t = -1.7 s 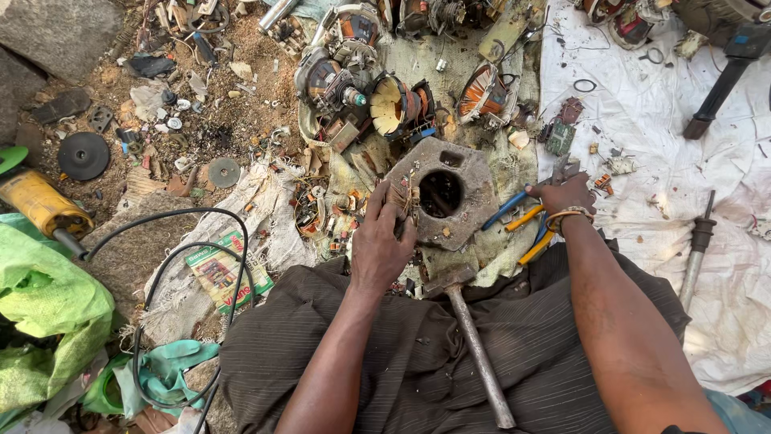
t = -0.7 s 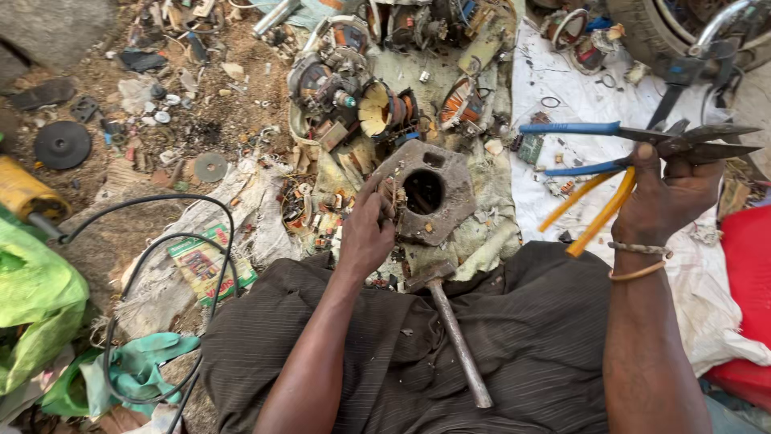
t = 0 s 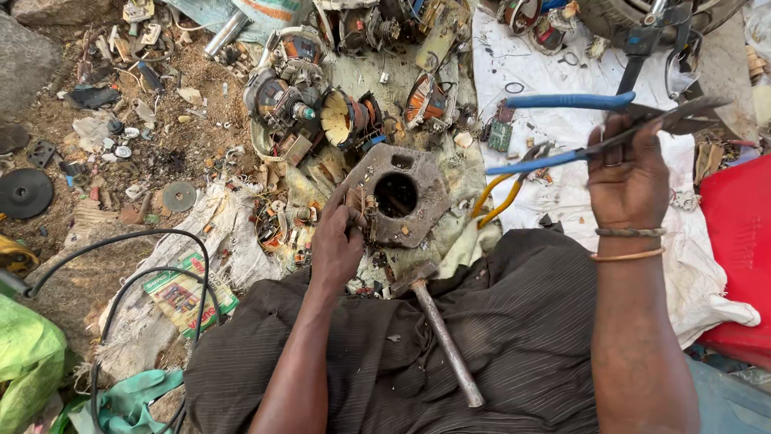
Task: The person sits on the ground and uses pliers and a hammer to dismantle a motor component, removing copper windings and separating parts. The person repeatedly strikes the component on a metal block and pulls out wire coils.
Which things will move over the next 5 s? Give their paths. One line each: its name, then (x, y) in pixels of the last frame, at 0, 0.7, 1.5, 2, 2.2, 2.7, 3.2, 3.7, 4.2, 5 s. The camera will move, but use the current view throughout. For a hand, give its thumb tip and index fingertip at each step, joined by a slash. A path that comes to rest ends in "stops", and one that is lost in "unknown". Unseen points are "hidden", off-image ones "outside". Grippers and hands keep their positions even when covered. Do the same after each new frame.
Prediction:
blue-handled snips: (614, 128) (413, 332) (432, 360) (422, 300) (423, 294) (450, 275) (402, 204) (427, 218) (417, 227) (419, 301)
copper-wound coil component: (360, 212) (367, 213) (367, 221) (367, 219) (369, 220) (371, 218) (370, 216) (380, 234) stops
small brown circuit board: hidden hidden hidden hidden hidden (385, 212) (381, 208) (399, 229) (397, 238) (397, 235)
left hand: (353, 232)/(360, 229) (361, 233)/(360, 222) (366, 227)/(360, 225) (368, 237)/(363, 229) (369, 236)/(364, 228) (379, 239)/(361, 242) (368, 237)/(353, 238) (381, 249)/(390, 222) (383, 233)/(383, 224) (385, 231)/(384, 226)
right hand: (655, 130)/(643, 123) (435, 320)/(389, 300) (450, 359)/(412, 331) (415, 309)/(401, 282) (416, 301)/(403, 272) (436, 279)/(430, 262) (379, 220)/(405, 174) (407, 242)/(427, 188) (399, 251)/(415, 197) (428, 307)/(402, 293)

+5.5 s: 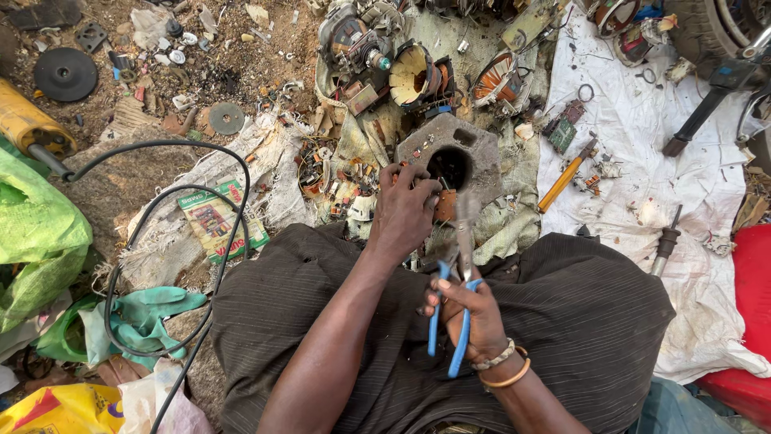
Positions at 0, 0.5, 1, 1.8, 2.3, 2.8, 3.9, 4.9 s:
blue-handled snips: (460, 280) (475, 211) (490, 233) (466, 272) (489, 232) (471, 224) (472, 299) (461, 239)
copper-wound coil component: (434, 203) (429, 205) (426, 202) (431, 204) (430, 206) (430, 203) (401, 222) (380, 239)
small brown circuit board: (447, 205) (443, 206) (440, 202) (440, 207) (444, 209) (444, 202) (402, 201) hidden
left hand: (433, 199)/(438, 187) (431, 189)/(428, 183) (421, 192)/(427, 183) (425, 197)/(432, 186) (429, 195)/(429, 188) (430, 196)/(431, 179) (409, 212)/(387, 204) (398, 222)/(371, 205)
right hand: (447, 281)/(446, 263) (446, 217)/(471, 186) (472, 230)/(480, 204) (472, 276)/(442, 255) (462, 231)/(493, 202) (451, 214)/(473, 191) (462, 309)/(456, 279) (484, 267)/(450, 222)

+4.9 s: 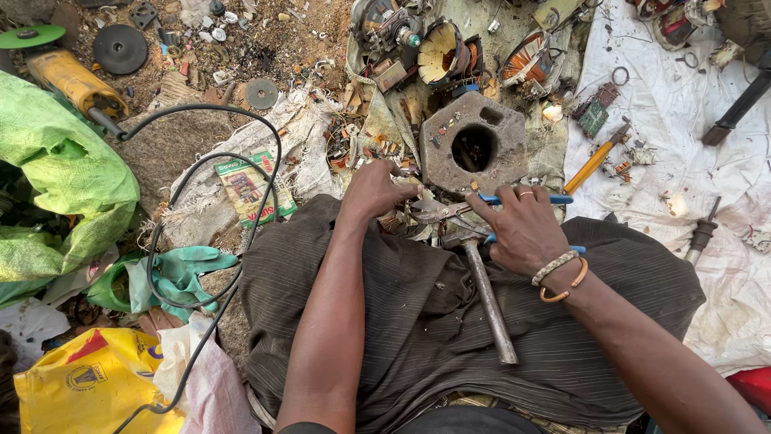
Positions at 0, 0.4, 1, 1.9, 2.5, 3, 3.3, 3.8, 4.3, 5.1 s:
blue-handled snips: (482, 210) (479, 210) (479, 220) (463, 216) (445, 204) (460, 187) (455, 193) (457, 201) (536, 191) (580, 179)
copper-wound coil component: (401, 207) (400, 211) (401, 209) (394, 204) (394, 204) (394, 204) (394, 204) (394, 204) (394, 204) (400, 173)
left hand: (420, 193)/(394, 178) (419, 193)/(395, 184) (419, 214)/(402, 194) (372, 190)/(366, 178) (380, 168)/(374, 158) (387, 165)/(384, 155) (386, 167)/(382, 159) (388, 158)/(385, 151) (455, 102)/(430, 82) (397, 206)/(387, 147)
right hand: (505, 238)/(472, 192) (504, 237)/(466, 193) (497, 243)/(472, 208) (478, 242)/(456, 203) (468, 226)/(439, 184) (478, 211)/(452, 167) (467, 220)/(445, 178) (469, 220)/(445, 184) (518, 219)/(509, 177) (479, 186)/(481, 168)

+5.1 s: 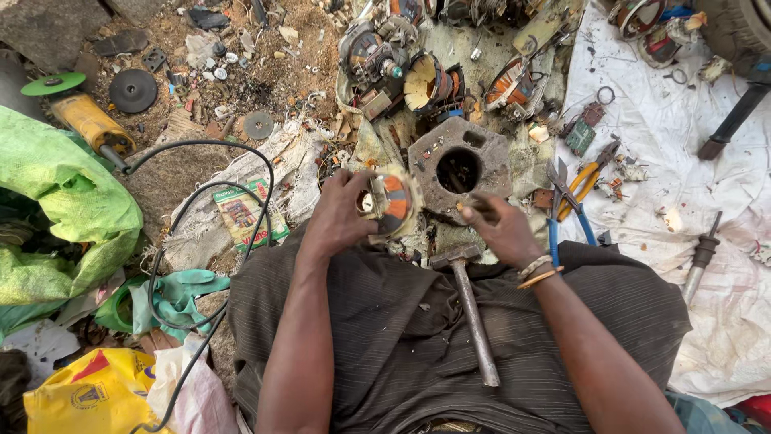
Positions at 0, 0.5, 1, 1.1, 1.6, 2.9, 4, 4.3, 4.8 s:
yellow-handled pliers: (585, 178) (585, 178) (585, 178) (585, 178) (585, 178) (585, 178) (585, 178) (605, 174) (608, 185)
metal-handled hammer: (471, 311) (471, 311) (475, 318) (476, 300) (534, 246) (469, 195) (476, 310) stops
copper-wound coil component: (388, 203) (438, 185) (427, 188) (421, 182) (433, 186) (419, 178) (427, 193) (432, 196) (437, 195)
left hand: (383, 236)/(374, 179) (432, 220)/(418, 171) (423, 220)/(399, 171) (422, 217)/(380, 162) (419, 218)/(392, 162) (416, 221)/(387, 170) (437, 203)/(437, 159) (439, 190)/(432, 170) (438, 175)/(435, 167)
right hand: (464, 215)/(468, 197) (454, 207)/(469, 203) (457, 308)/(476, 283) (457, 283)/(468, 277) (516, 280)/(552, 224) (463, 225)/(484, 182) (587, 207)/(616, 196) (585, 173)/(624, 160) (594, 186)/(618, 188)

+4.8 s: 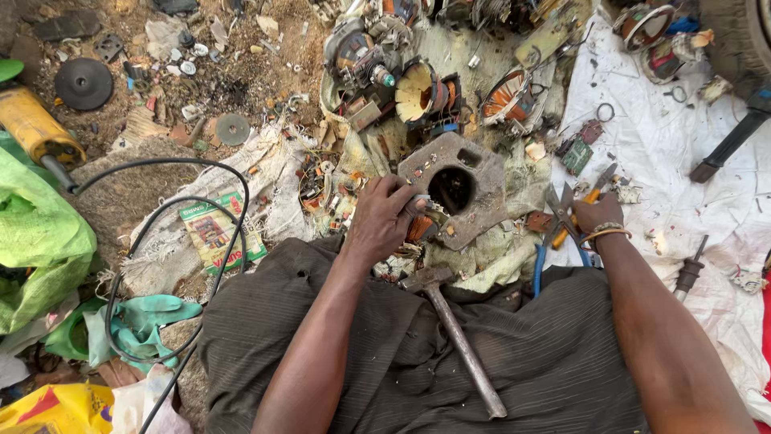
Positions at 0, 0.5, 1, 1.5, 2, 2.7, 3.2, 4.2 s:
blue-handled snips: (560, 231) (560, 231) (560, 231) (560, 231) (560, 231) (560, 231) (561, 236) (473, 247)
left hand: (422, 203)/(418, 193) (421, 198)/(417, 195) (432, 219)/(427, 191) (435, 210)/(430, 196) (422, 205)/(425, 190) (419, 196)/(416, 182) (415, 187)/(420, 171) (414, 188)/(418, 184)
right hand: (573, 205)/(596, 206) (423, 213)/(424, 187) (432, 197)/(427, 185) (567, 167)/(548, 150) (400, 194)/(412, 163) (530, 200)/(545, 195) (576, 240)/(586, 229) (478, 223)/(489, 219)

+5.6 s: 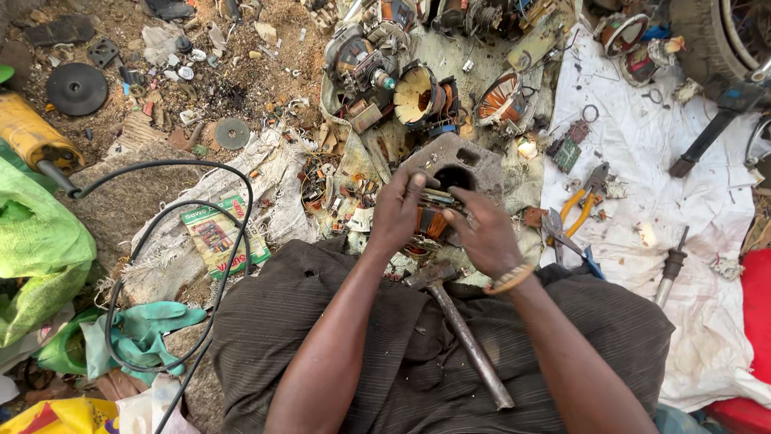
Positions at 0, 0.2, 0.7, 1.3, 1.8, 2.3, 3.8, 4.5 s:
metal-handled hammer: (464, 333) (464, 333) (464, 333) (463, 325) (553, 279) (518, 241) (468, 312) (464, 309)
copper-wound coil component: (432, 217) (427, 215) (422, 212) (426, 214) (422, 211) (420, 216) (417, 230) (413, 226)
left hand: (418, 172)/(427, 178) (327, 169)/(330, 160) (377, 215)/(337, 184) (417, 251)/(394, 196) (412, 246)/(392, 198) (409, 251)/(393, 203) (408, 230)/(402, 189) (428, 217)/(460, 186)
right hand: (450, 215)/(458, 197) (452, 203)/(458, 191) (448, 210)/(456, 196) (432, 305)/(447, 296) (535, 301)/(556, 258) (507, 263)/(536, 219) (452, 290)/(451, 274) (449, 287)/(448, 272)

